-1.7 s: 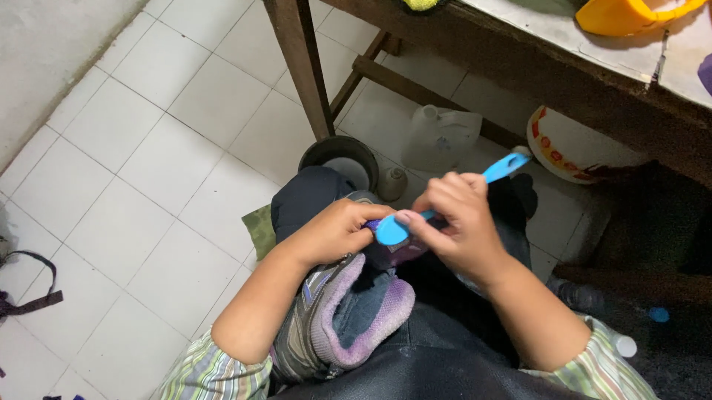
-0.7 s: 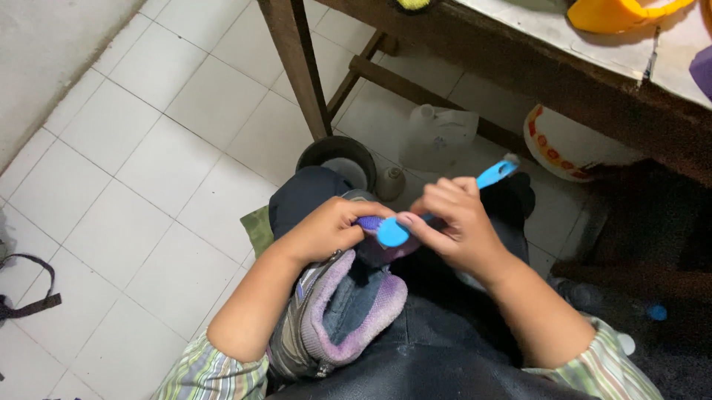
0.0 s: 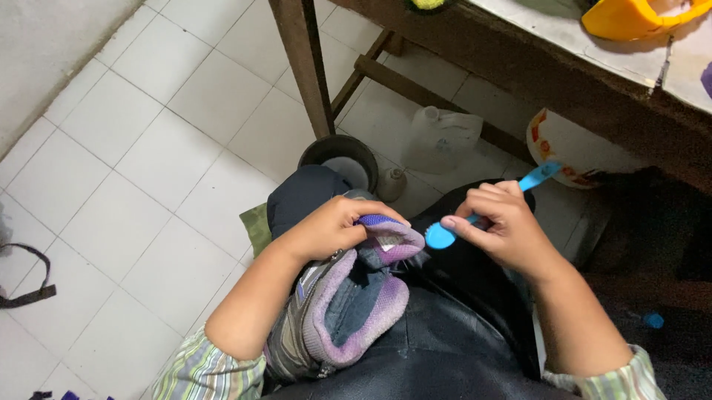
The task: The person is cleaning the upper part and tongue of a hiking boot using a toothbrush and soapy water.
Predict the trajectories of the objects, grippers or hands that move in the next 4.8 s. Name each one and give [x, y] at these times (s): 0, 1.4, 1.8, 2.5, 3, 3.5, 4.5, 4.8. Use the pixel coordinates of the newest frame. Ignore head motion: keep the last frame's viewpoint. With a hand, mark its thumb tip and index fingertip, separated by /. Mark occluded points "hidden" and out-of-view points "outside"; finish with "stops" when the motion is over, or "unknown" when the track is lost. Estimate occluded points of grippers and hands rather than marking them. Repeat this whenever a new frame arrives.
grey hiking boot with purple lining: [337, 298] [337, 292] [339, 274] [414, 126] [429, 119] [436, 133] [432, 144] [400, 151]
blue toothbrush-style brush: [495, 204] [478, 194] [489, 185] outside outside outside outside outside
left hand: [368, 229]/[409, 220] [388, 223]/[393, 224] [379, 190]/[385, 191] outside outside outside outside [509, 24]/[509, 40]
right hand: [441, 219]/[455, 225] [431, 204]/[448, 207] [449, 184]/[462, 177] outside outside outside outside outside

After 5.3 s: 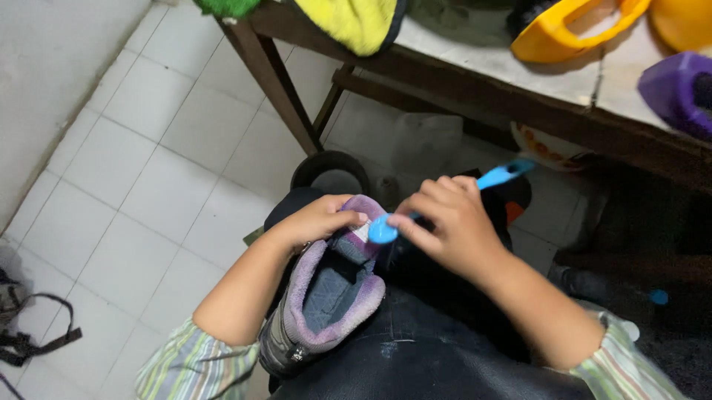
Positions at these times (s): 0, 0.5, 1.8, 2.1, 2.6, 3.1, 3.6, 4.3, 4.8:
grey hiking boot with purple lining: [325, 289] [334, 299] [330, 306] stops
blue toothbrush-style brush: [451, 200] [428, 220] [435, 213] [423, 219] [462, 197] [432, 214] [442, 217] [429, 227] [458, 196]
left hand: [370, 221]/[377, 215] [374, 230]/[372, 231] [374, 240]/[376, 232] [376, 238]/[379, 229] [375, 240]/[378, 232] [371, 237]/[373, 233] [370, 241]/[374, 236] stops
right hand: [393, 222]/[402, 218] [383, 250]/[392, 249] [387, 226]/[409, 233] [380, 230]/[403, 241] [408, 201]/[427, 220] [391, 220]/[407, 234] [401, 217]/[421, 235] [389, 235]/[408, 251] [408, 198]/[424, 217]

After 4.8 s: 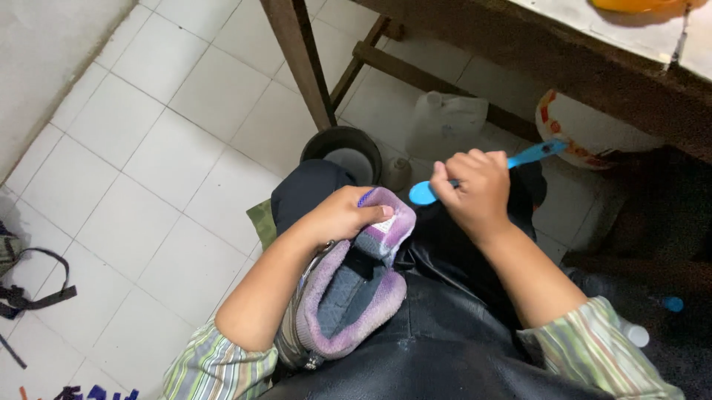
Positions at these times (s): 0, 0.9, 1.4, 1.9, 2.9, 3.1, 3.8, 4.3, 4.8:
blue toothbrush-style brush: [486, 171] [468, 180] [462, 196] [472, 178] [452, 185] [466, 198] [466, 193] [467, 192] [459, 202]
left hand: [389, 213]/[389, 214] [391, 214]/[390, 213] [392, 216]/[397, 210] [391, 216]/[398, 207] [383, 231]/[404, 211] [381, 235]/[409, 219] stops
right hand: [431, 170]/[446, 192] [423, 179]/[439, 199] [422, 182]/[441, 207] [426, 173]/[443, 196] [402, 180]/[426, 207] [412, 200]/[438, 224] [414, 191]/[442, 218] [419, 189]/[442, 217] [423, 189]/[443, 217]

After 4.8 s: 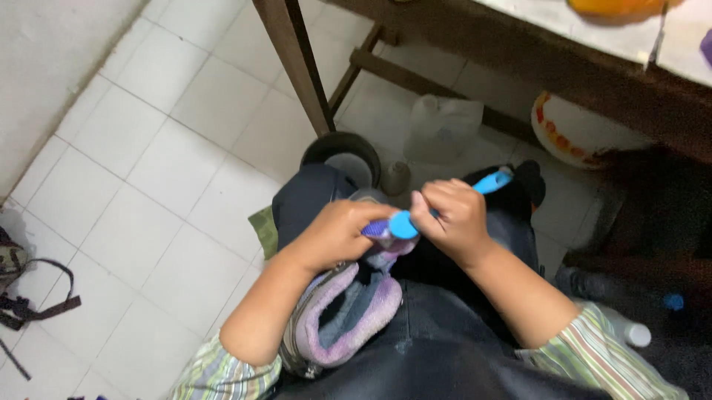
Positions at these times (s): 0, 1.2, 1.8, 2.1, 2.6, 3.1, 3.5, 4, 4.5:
blue toothbrush-style brush: [451, 203] [455, 198] [471, 199] [447, 191] [461, 179] [446, 184] [471, 174] [438, 185] [462, 178]
left hand: [376, 234]/[405, 216] [384, 236]/[406, 216] [385, 235]/[402, 222] stops
right hand: [415, 191]/[436, 218] [414, 188]/[437, 217] [426, 194]/[447, 214] [405, 187]/[422, 208] [421, 173]/[436, 197] [412, 177]/[431, 201] [423, 169]/[441, 191] [400, 187]/[423, 209] [418, 172]/[438, 195]

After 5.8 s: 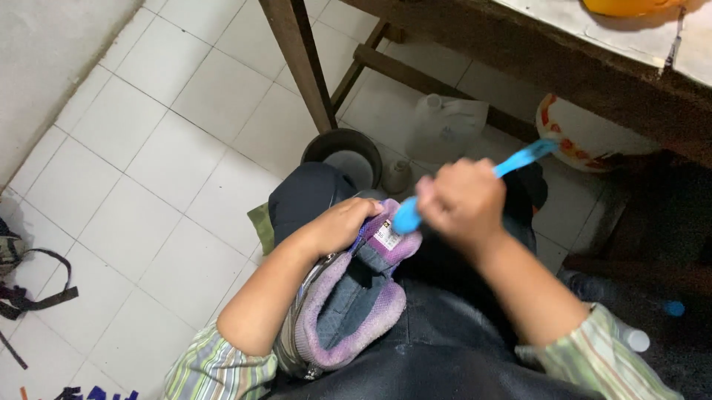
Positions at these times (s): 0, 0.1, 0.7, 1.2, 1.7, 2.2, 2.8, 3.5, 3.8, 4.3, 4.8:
blue toothbrush-style brush: [476, 184] [456, 184] [455, 198] [492, 169] [446, 195] [491, 175] [499, 176] [495, 182] [489, 180] [447, 192] [488, 161]
left hand: [377, 209]/[383, 213] [378, 210]/[381, 214] [380, 210]/[379, 218] [377, 209]/[376, 213] [379, 210]/[377, 213] [367, 196]/[369, 217] [367, 195]/[368, 218] [371, 198]/[366, 219] [377, 199]/[370, 217] [377, 211]/[380, 213] [385, 206]/[385, 221]
right hand: [422, 178]/[439, 201] [405, 190]/[425, 212] [410, 195]/[427, 217] [428, 172]/[441, 191] [400, 202]/[418, 220] [435, 178]/[447, 198] [441, 180]/[454, 203] [440, 184]/[455, 207] [436, 179]/[448, 199] [400, 201]/[420, 221] [430, 164]/[444, 187]

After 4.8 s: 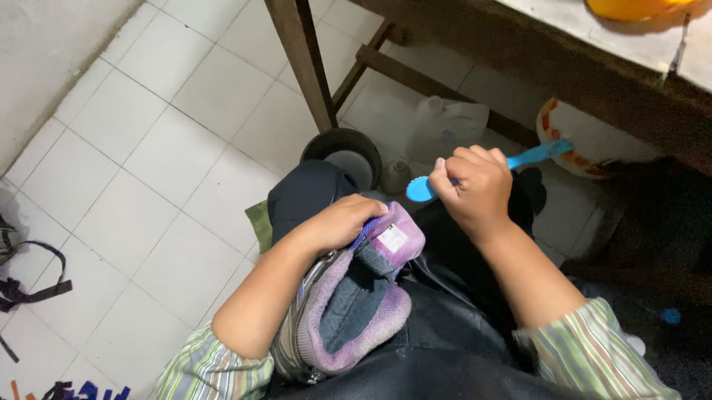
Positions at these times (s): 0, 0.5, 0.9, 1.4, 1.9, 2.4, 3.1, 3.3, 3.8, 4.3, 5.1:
blue toothbrush-style brush: [488, 168] [445, 194] [458, 175] [444, 179] [483, 165] [444, 180] [448, 177] [442, 192] [465, 170] [448, 195] [443, 188]
right hand: [431, 168]/[443, 192] [396, 198]/[412, 220] [403, 180]/[420, 203] [396, 185]/[412, 208] [425, 168]/[439, 191] [400, 183]/[414, 203] [404, 178]/[420, 196] [396, 187]/[414, 209] [410, 170]/[426, 192] [398, 193]/[418, 218] [396, 196]/[410, 218]

